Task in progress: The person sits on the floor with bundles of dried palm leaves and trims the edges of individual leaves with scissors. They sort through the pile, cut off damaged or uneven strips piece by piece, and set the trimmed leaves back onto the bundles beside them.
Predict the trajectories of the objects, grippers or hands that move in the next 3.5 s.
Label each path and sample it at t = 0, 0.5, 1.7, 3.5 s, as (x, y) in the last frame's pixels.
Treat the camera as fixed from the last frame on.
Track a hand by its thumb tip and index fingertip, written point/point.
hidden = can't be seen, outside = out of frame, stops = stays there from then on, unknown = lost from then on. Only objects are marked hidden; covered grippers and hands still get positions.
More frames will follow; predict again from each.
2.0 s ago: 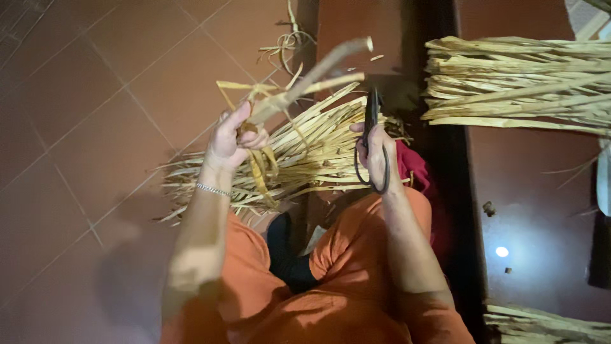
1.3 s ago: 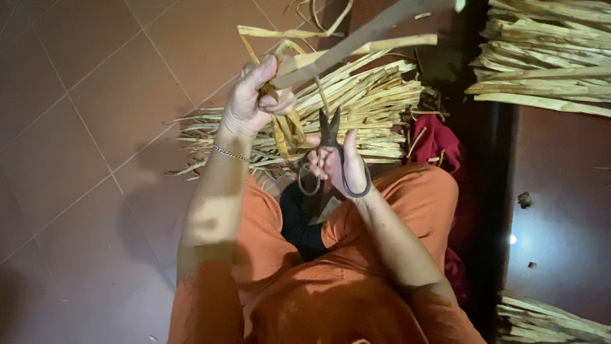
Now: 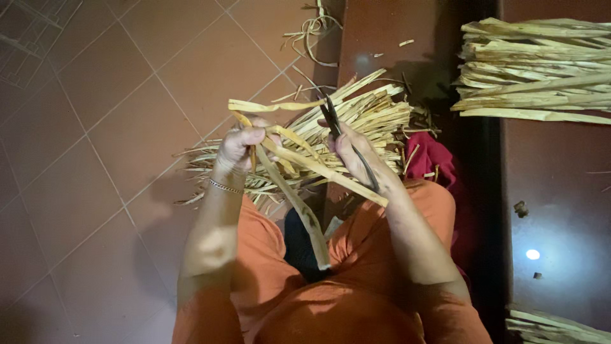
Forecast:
black metal scissors: (342, 137) (352, 126) (360, 146) hidden
small bunch of dried palm leaves: (269, 146) (278, 148) (315, 84) outside
left hand: (257, 133)/(269, 131) (265, 132)/(278, 136) (314, 99)/(320, 97) (527, 96)/(567, 55)
right hand: (342, 138)/(324, 125) (356, 131)/(336, 135) (360, 158)/(373, 141) unknown

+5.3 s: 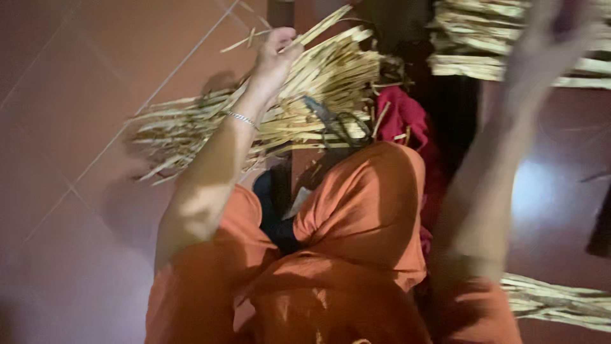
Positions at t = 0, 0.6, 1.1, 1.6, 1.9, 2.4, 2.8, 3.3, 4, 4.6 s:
black metal scissors: (330, 121) (330, 113) (338, 114) (386, 106) (396, 109) (381, 101) (349, 112) (349, 124) (350, 130) (379, 121)
handful of dried palm leaves: hidden (271, 72) (280, 62) (301, 101) (306, 108) hidden hidden hidden hidden hidden
single dried palm leaf strip: hidden hidden hidden hidden hidden (316, 94) (301, 117) (306, 127) (299, 141) (292, 124)
left hand: (305, 37)/(298, 23) (279, 77)/(279, 55) (283, 65)/(281, 54) (304, 128)/(290, 101) (309, 110)/(297, 107) (337, 55)/(330, 48) (334, 81)/(334, 76) (340, 97)/(340, 91) (340, 100)/(340, 105) (320, 73)/(320, 80)
right hand: (487, 13)/(494, 3) (339, 134)/(344, 110) (329, 126)/(349, 106) (394, 103)/(373, 98) (398, 100)/(385, 97) (379, 95)/(365, 94) (349, 117)/(342, 96) (342, 133)/(342, 107) (342, 134)/(346, 117) (396, 115)/(365, 112)

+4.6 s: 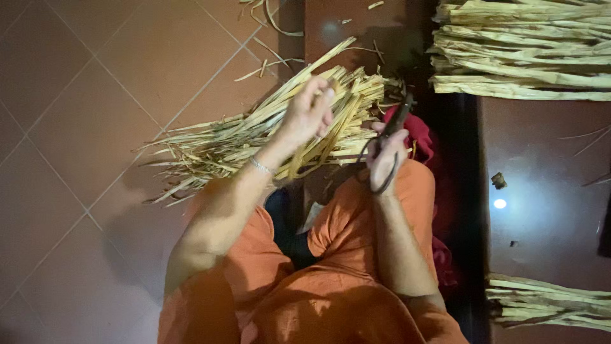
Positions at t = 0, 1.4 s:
black metal scissors: (388, 137) (355, 141)
left hand: (333, 95)/(333, 102) (342, 122)/(336, 121)
right hand: (403, 131)/(374, 130) (351, 142)/(350, 126)

